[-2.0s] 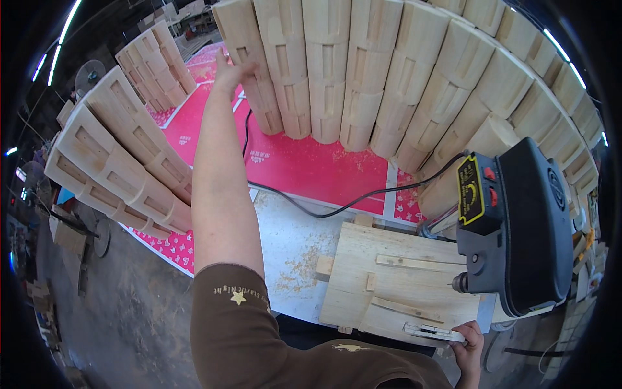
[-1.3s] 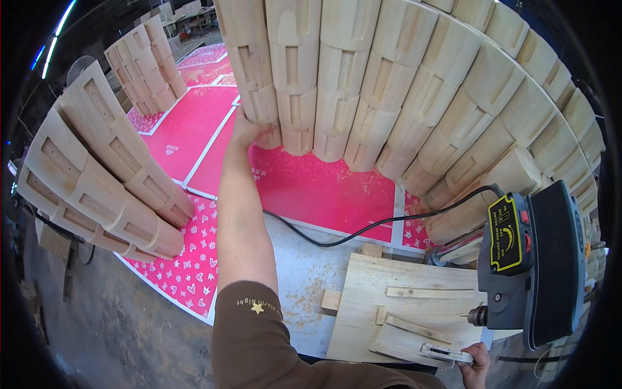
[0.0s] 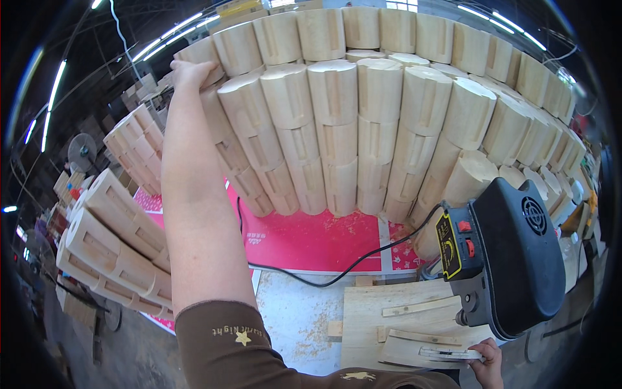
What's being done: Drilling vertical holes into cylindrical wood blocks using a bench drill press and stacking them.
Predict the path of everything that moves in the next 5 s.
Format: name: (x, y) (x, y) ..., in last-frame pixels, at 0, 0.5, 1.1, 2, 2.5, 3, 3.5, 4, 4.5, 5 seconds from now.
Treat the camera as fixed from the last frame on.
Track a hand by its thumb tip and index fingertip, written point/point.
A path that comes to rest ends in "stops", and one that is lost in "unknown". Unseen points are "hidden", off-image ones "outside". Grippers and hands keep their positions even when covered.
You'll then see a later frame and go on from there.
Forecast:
slotted cylindrical wood block: (200, 62) (149, 49) (386, 350) (432, 316) (419, 312) (415, 310) (413, 314) (416, 310) (439, 308) (437, 310)
wooden sliding jig with guide arm: (443, 354) (442, 354) (448, 325) (463, 310) (455, 308) (453, 305) (452, 308) (454, 305) (474, 303) (467, 304)
drill press feed lever with red knob: hidden hidden hidden hidden hidden (536, 214) (511, 280) (497, 286) (522, 256) (492, 292)
left hand: (215, 63)/(178, 65) (178, 53)/(130, 63) (367, 370)/(384, 335) (415, 346)/(409, 326) (403, 337)/(398, 315) (400, 336)/(394, 313) (399, 338)/(392, 315) (402, 335)/(396, 312) (420, 333)/(414, 311) (420, 332)/(415, 311)
right hand: (473, 361)/(471, 349) (466, 362)/(469, 352) (470, 325)/(470, 314) (472, 312)/(476, 297) (507, 279)/(514, 265) (558, 215)/(545, 210) (524, 308)/(519, 306) (501, 316)/(501, 315) (543, 273)/(535, 274) (494, 317)/(495, 317)

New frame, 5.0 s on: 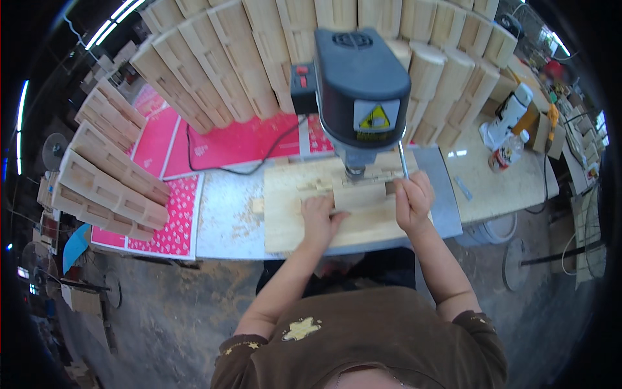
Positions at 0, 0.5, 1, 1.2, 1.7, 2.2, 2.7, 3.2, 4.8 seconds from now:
slotted cylindrical wood block: (359, 193) (353, 191) (284, 221) (289, 219) (351, 209) (339, 193) (337, 193) (338, 192) (360, 187)
wooden sliding jig with guide arm: (390, 186) (391, 184) (374, 200) (370, 204) (383, 204) (373, 185) (376, 187) (376, 188) (396, 183)
drill press feed lever with red knob: (403, 163) (396, 90) (414, 64) hidden hidden hidden hidden (411, 150) hidden
left hand: (345, 215)/(333, 192) (344, 212)/(332, 193) (272, 228)/(264, 227) (271, 214)/(271, 224) (335, 214)/(321, 210) (328, 218)/(310, 194) (328, 217)/(311, 192) (327, 217)/(311, 192) (348, 211)/(337, 190)
right hand: (399, 180)/(398, 178) (398, 94)/(402, 79) (396, 198)/(398, 188) (394, 203)/(395, 190) (392, 206)/(392, 191) (381, 186)/(379, 167) (413, 59)/(401, 64) (395, 180)/(392, 172) (410, 60)/(404, 62)

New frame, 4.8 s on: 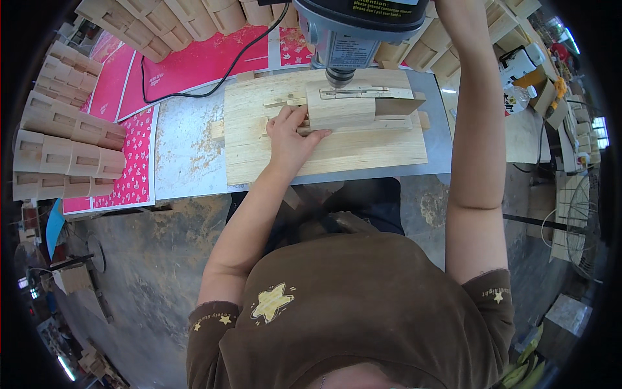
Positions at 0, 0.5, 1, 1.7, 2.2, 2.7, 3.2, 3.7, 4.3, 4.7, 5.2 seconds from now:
slotted cylindrical wood block: (341, 106) (258, 136) (305, 147) (319, 110) (316, 109) (315, 110) (341, 105) (340, 105) (339, 106) (335, 106) (216, 149)
wooden sliding jig with guide arm: (386, 105) (360, 125) (354, 139) (361, 104) (365, 107) (362, 107) (385, 106) (387, 106) (383, 104) (378, 106) (359, 136)
drill press feed lever with red knob: hidden hidden hidden hidden hidden (405, 70) (412, 70) (419, 70) (428, 8) hidden hidden
left hand: (326, 133)/(313, 109) (248, 158)/(241, 148) (278, 136)/(278, 151) (306, 140)/(286, 110) (299, 142)/(286, 113) (298, 141)/(285, 112) (317, 137)/(305, 106) (318, 135)/(308, 107) (317, 137)/(306, 108) (321, 133)/(307, 113) (209, 159)/(199, 151)
right hand: outside (389, 126)/(392, 110) (374, 139)/(374, 121) (369, 105)/(368, 84) outside (389, 98)/(388, 90) outside (417, 96)/(408, 91) outside (381, 86)/(386, 71) (393, 137)/(395, 121)

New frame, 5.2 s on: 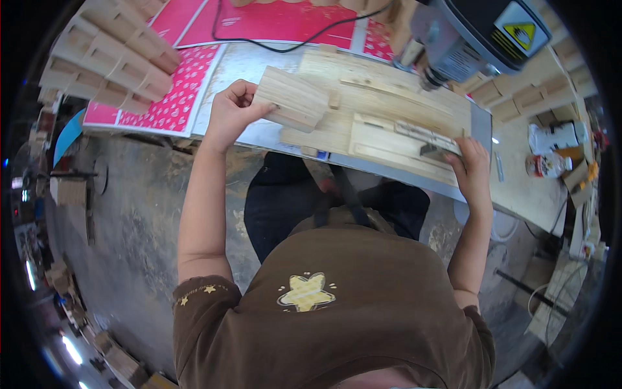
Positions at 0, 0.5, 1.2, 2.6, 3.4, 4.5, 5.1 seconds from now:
slotted cylindrical wood block: (290, 99) (196, 74) (173, 64) stops
slotted cylindrical wood block: hidden hidden outside hidden (350, 125) (400, 111) (392, 102)
wooden sliding jig with guide arm: (420, 143) (409, 148) (412, 156) (407, 167) (411, 146) (436, 127) (433, 118)
left hand: (275, 106)/(267, 96) (207, 75)/(189, 70) outside unknown
right hand: (449, 156)/(456, 143) (441, 164)/(450, 149) (437, 172)/(447, 158) (431, 189)/(441, 171) (437, 155)/(444, 141) (440, 133)/(449, 117) (541, 39)/(539, 29)

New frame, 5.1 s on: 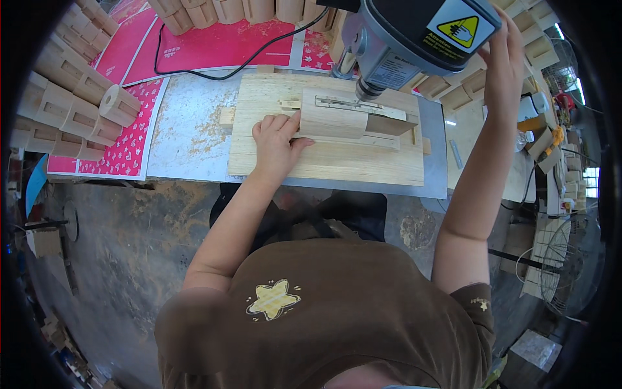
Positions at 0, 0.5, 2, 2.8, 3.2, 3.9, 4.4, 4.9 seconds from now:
slotted cylindrical wood block: (334, 114) (335, 116) (349, 118) (345, 120) (304, 137) (278, 149) (339, 133) (330, 114)
wooden sliding jig with guide arm: (378, 123) (378, 125) (389, 123) (388, 123) (361, 137) (352, 153) (378, 140) (371, 119)
drill press feed lever with red knob: (489, 29) (439, 101) (429, 98) (452, 34) (452, 34) hidden hidden hidden
left hand: (309, 143)/(303, 112) (309, 145)/(303, 114) (325, 144)/(319, 113) (327, 139)/(324, 118) (284, 158)/(275, 144) (259, 128)/(251, 147) (322, 147)/(304, 131) (311, 142)/(299, 107)
right hand: (487, 25)/(484, 14) (439, 124)/(432, 112) (417, 120)/(417, 123) (429, 66)/(441, 47) (380, 141)/(390, 130) (378, 153)/(385, 139) (378, 144)/(386, 129) (374, 119)/(384, 101)

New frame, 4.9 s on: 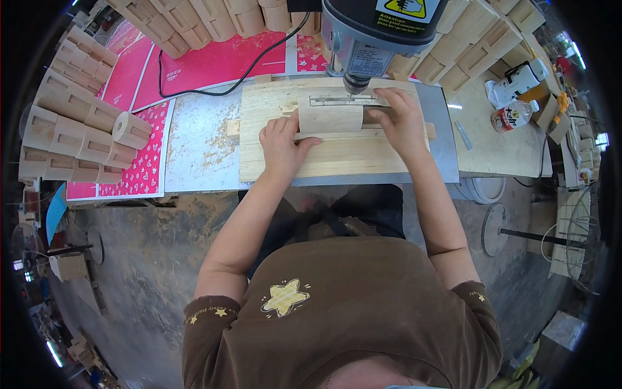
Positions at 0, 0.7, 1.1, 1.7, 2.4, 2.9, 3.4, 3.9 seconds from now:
slotted cylindrical wood block: (330, 112) (326, 115) (329, 114) (347, 112) (355, 112) (313, 123) (298, 153) (343, 118)
wooden sliding jig with guide arm: (369, 111) (371, 113) (374, 113) (390, 113) (397, 114) (377, 122) (362, 146) (382, 120)
left hand: (316, 142)/(299, 109) (314, 142)/(296, 110) (316, 142)/(299, 110) (333, 141)/(318, 107) (341, 138)/(329, 113) (296, 147)/(286, 132) (278, 135)/(279, 152) (333, 157)/(312, 122)
right hand: (372, 110)/(379, 91) (420, 96)/(419, 91) (424, 93)/(424, 95) (435, 76)/(428, 79) outside (393, 123)/(400, 112) (384, 145)/(391, 129) (382, 124)/(387, 103)

